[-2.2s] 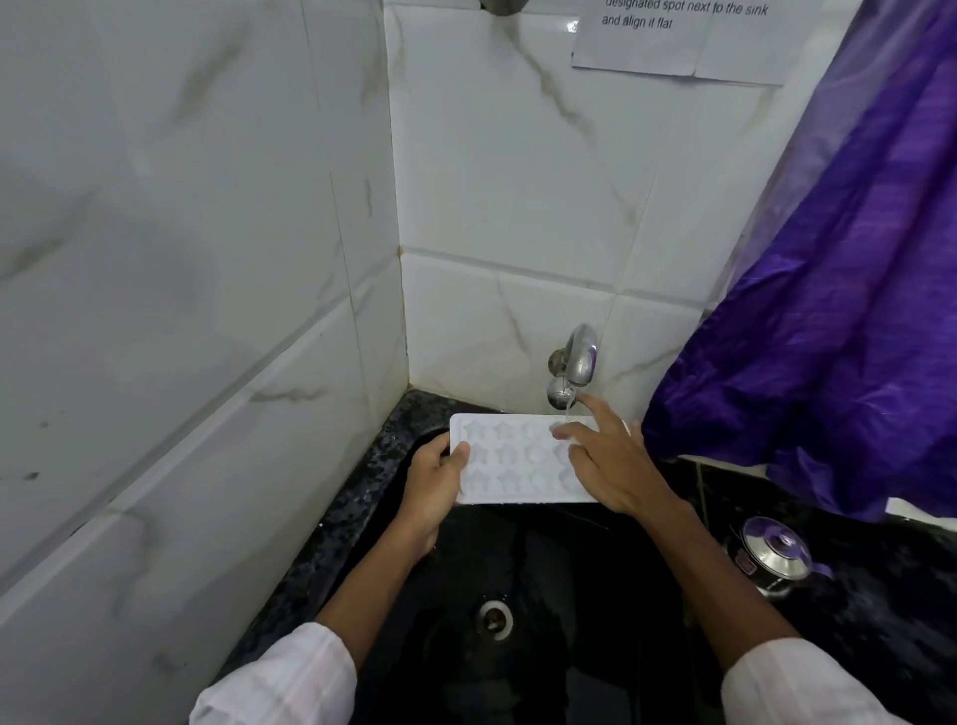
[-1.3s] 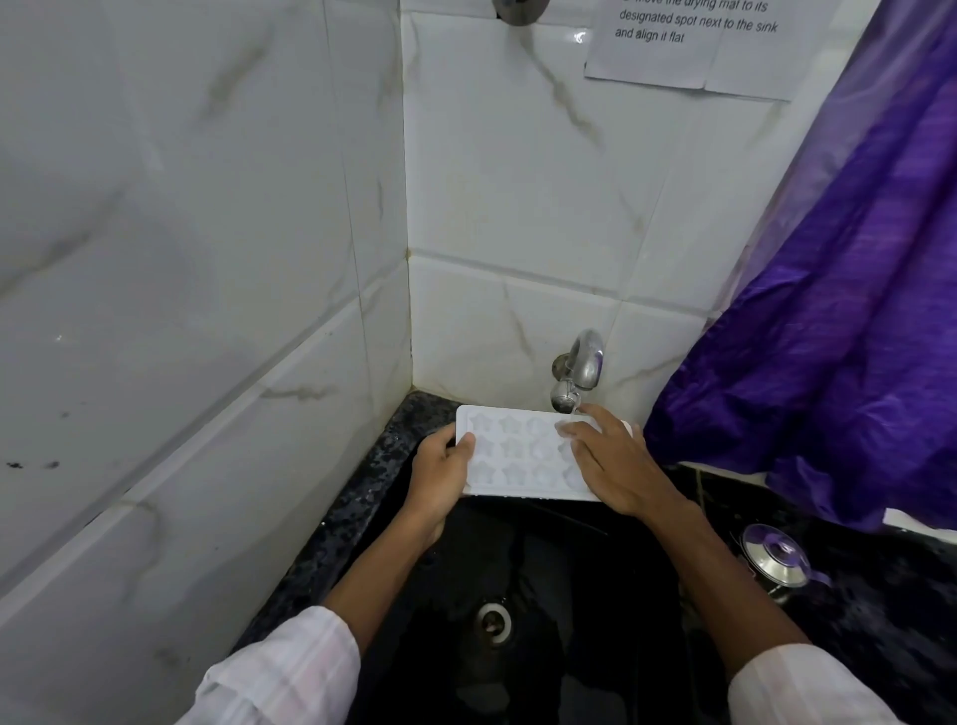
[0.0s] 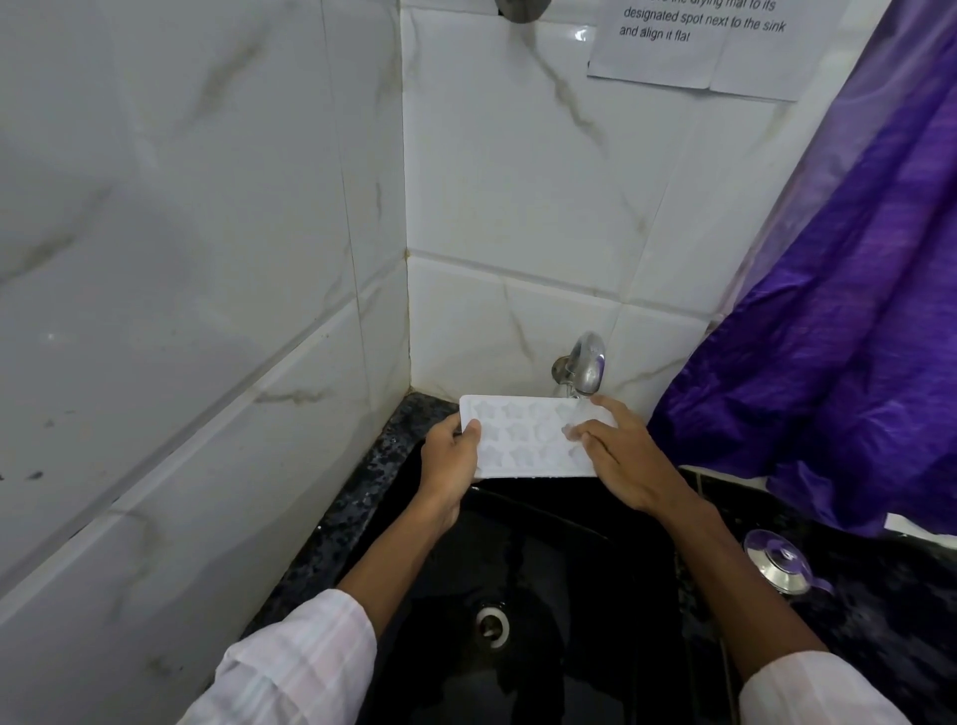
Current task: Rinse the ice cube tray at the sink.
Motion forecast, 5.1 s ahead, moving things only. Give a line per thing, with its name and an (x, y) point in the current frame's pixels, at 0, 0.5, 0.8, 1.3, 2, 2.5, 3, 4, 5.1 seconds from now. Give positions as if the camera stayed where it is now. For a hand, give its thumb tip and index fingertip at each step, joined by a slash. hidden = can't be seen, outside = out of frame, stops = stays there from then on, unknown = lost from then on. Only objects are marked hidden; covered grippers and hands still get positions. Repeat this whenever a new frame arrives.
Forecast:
white ice cube tray: (541, 437) (540, 439) (540, 437) (536, 430) (531, 421) (530, 423) (528, 431) (528, 497) (522, 505)
left hand: (471, 422)/(485, 414) (470, 426)/(483, 416) (468, 424)/(483, 414) (465, 421)/(481, 414) (459, 414)/(478, 407) (459, 417)/(475, 409) (455, 424)/(471, 414) (449, 478)/(454, 462) (445, 493)/(445, 495)
right hand: (586, 432)/(566, 441) (583, 434)/(566, 441) (584, 432)/(564, 433) (591, 424)/(575, 429) (576, 430)/(561, 436) (581, 420)/(556, 439) (573, 436)/(553, 445) (607, 502)/(618, 488) (590, 412)/(593, 415)

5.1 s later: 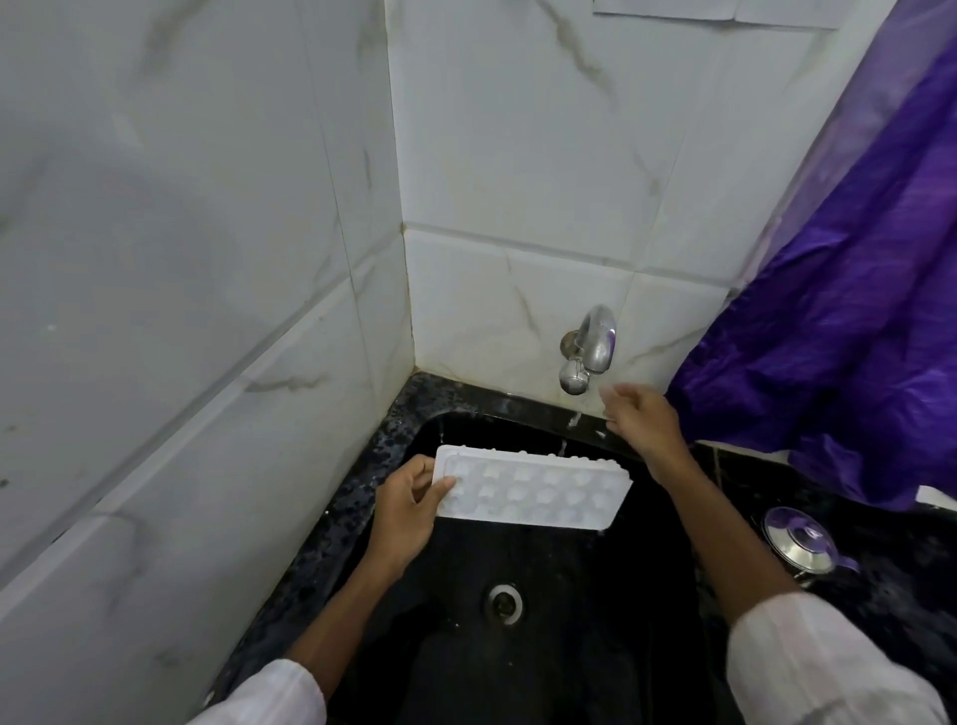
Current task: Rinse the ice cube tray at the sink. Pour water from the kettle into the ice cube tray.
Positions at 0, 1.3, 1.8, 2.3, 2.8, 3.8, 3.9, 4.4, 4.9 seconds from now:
white ice cube tray: (531, 489) (557, 487) (570, 513) (572, 575) (541, 623) (810, 721) (846, 724) (869, 719) (863, 717)
left hand: (450, 478)/(451, 480) (465, 470)/(464, 446) (461, 502)/(462, 488) (451, 563)/(450, 551) (427, 603)/(425, 591) (671, 667)/(671, 638) (702, 679)/(708, 649) (731, 686)/(736, 652) (719, 680)/(711, 651)
right hand: (601, 390)/(604, 393) (649, 496)/(657, 480) (677, 541)/(676, 531) (691, 606)/(689, 593) (663, 651)/(668, 647) outside outside outside (917, 622)/(910, 603)

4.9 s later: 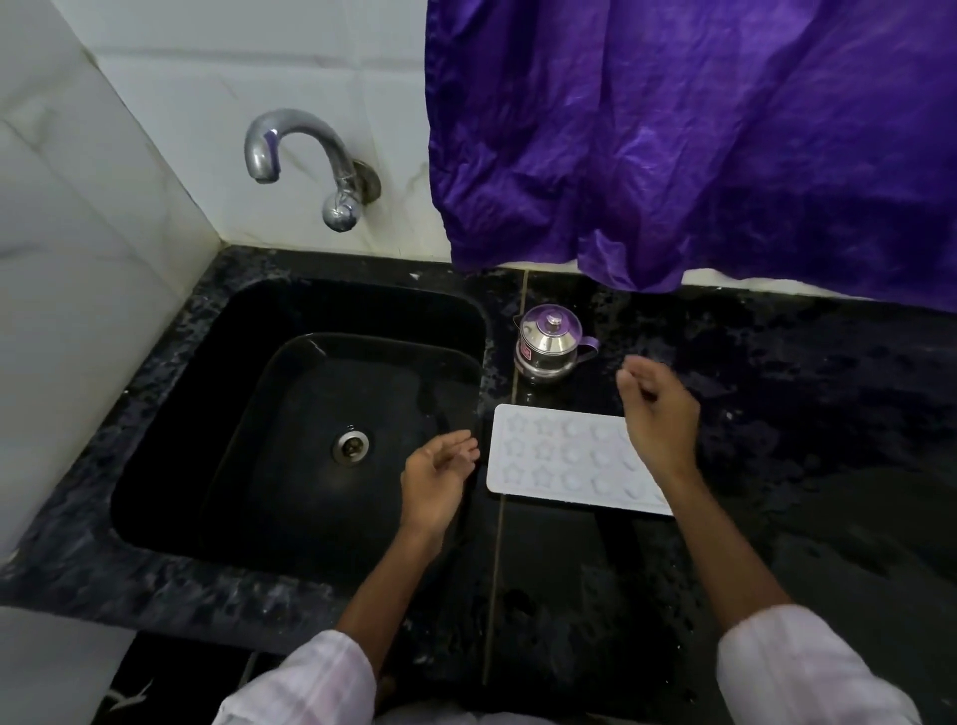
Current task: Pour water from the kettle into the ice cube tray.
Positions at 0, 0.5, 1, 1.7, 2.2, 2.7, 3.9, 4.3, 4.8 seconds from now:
small steel kettle: (549, 344) (548, 345) (552, 347) (594, 424) (575, 414) (576, 406) (569, 430) (570, 442) (572, 456)
left hand: (465, 456)/(466, 436) (450, 489)/(457, 472) (440, 510)/(449, 494) (461, 470)/(469, 452) (475, 464)/(477, 440) (477, 475)/(481, 450) (477, 478)/(480, 453) stops
right hand: (621, 376)/(626, 363) (579, 329)/(581, 358) (582, 308)/(589, 335) (618, 379)/(652, 416) (591, 372)/(626, 403) (589, 364)/(626, 394) (581, 388)/(620, 422) (583, 402)/(619, 433) (584, 417)/(621, 449)

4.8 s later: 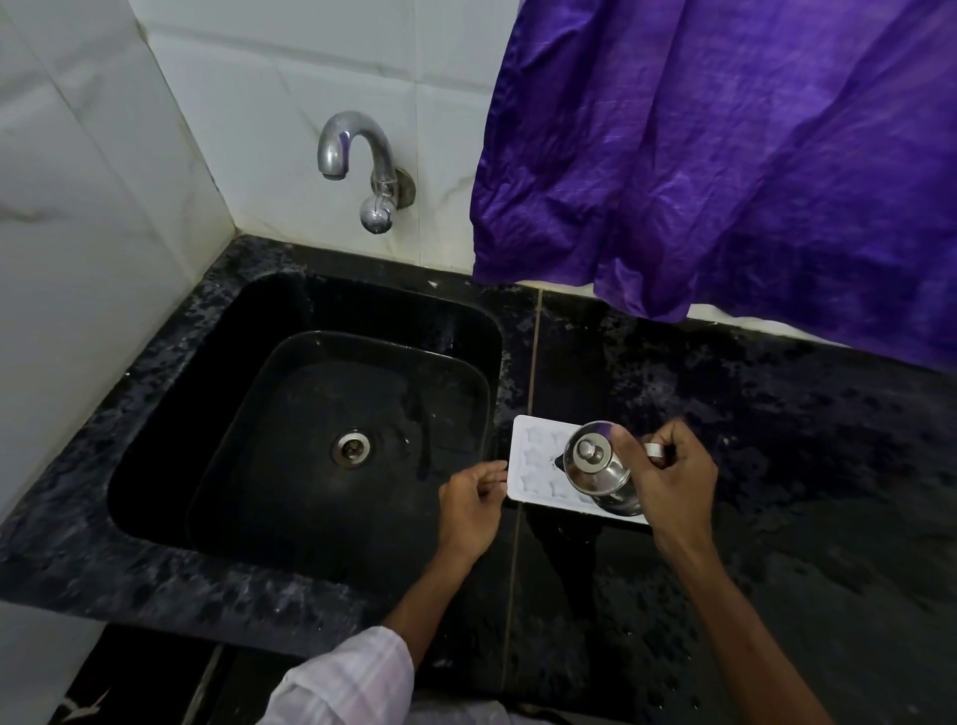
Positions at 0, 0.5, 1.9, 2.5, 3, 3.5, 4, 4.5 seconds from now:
small steel kettle: (604, 466) (609, 470) (640, 484) (643, 460) (647, 455) (647, 451) (642, 427) (640, 420)
right hand: (618, 430)/(653, 462) (625, 432)/(660, 467) (659, 445)/(692, 483) (661, 422)/(693, 457) (663, 418)/(695, 454) (663, 410)/(696, 448) (656, 388)/(689, 422) (656, 381)/(687, 416)

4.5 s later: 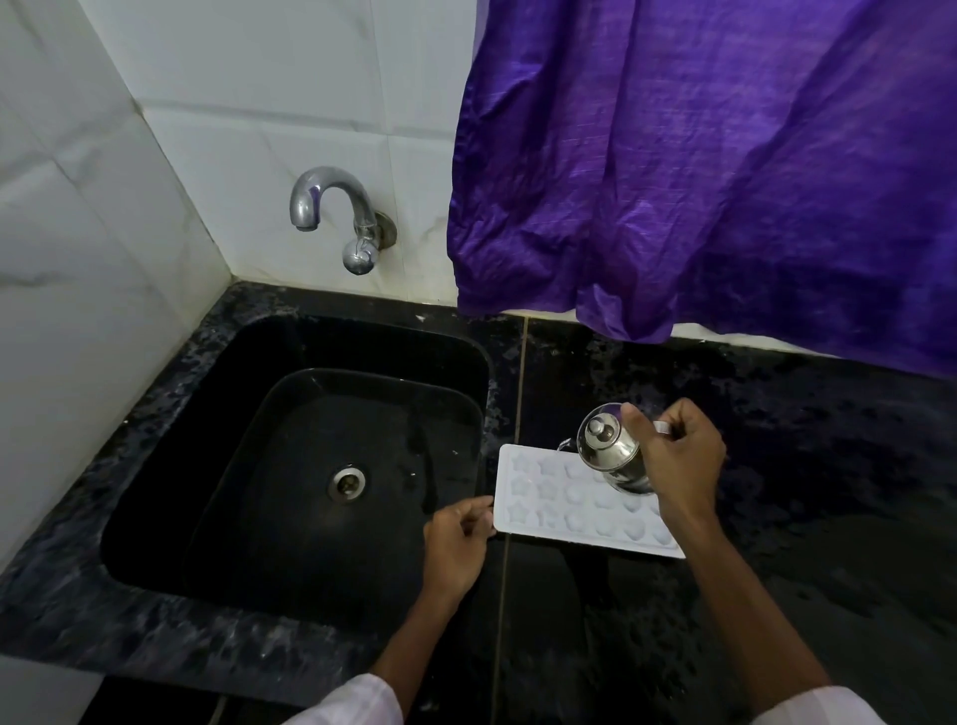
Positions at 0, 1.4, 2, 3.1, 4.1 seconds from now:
small steel kettle: (616, 445) (640, 462) (643, 473) (648, 490) (643, 511)
right hand: (629, 406)/(662, 439) (654, 421)/(686, 455) (656, 435)/(689, 469) (660, 450)/(698, 485) (654, 473)/(694, 508)

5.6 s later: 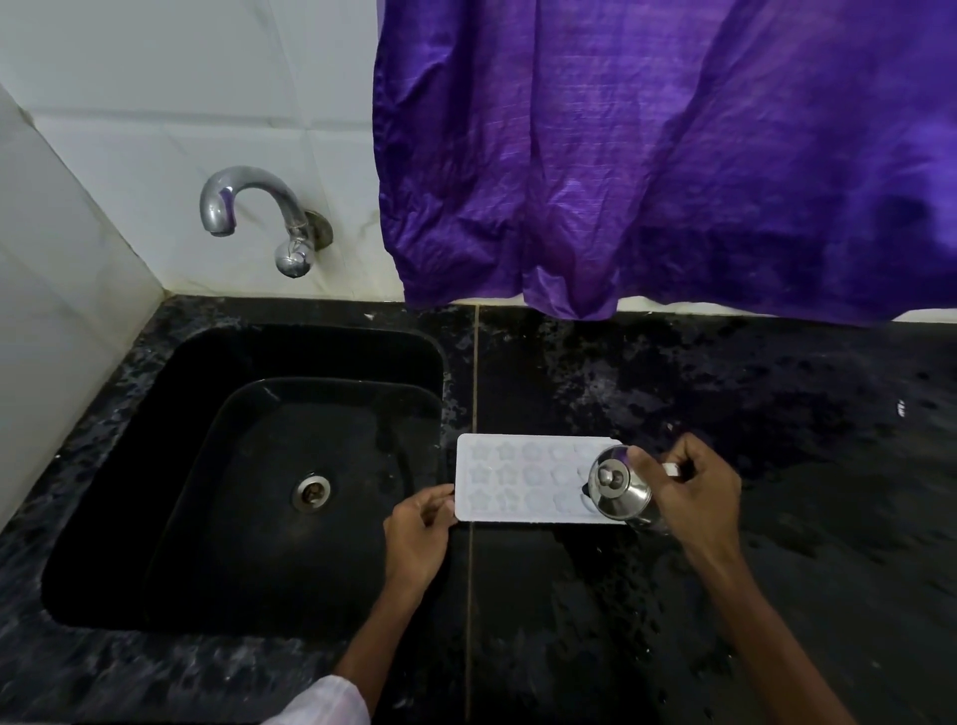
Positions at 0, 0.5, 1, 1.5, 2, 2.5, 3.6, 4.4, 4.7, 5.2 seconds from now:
small steel kettle: (624, 486) (628, 486) (629, 474) (629, 455) (629, 449) (628, 445) (623, 425) (638, 427) (648, 429) (654, 429)
right hand: (633, 448)/(673, 480) (635, 450)/(675, 482) (640, 435)/(679, 466) (636, 417)/(674, 446) (635, 410)/(674, 439) (635, 405)/(672, 435) (628, 387)/(664, 414) (644, 387)/(678, 417) (655, 389)/(688, 418) (661, 390)/(695, 419)

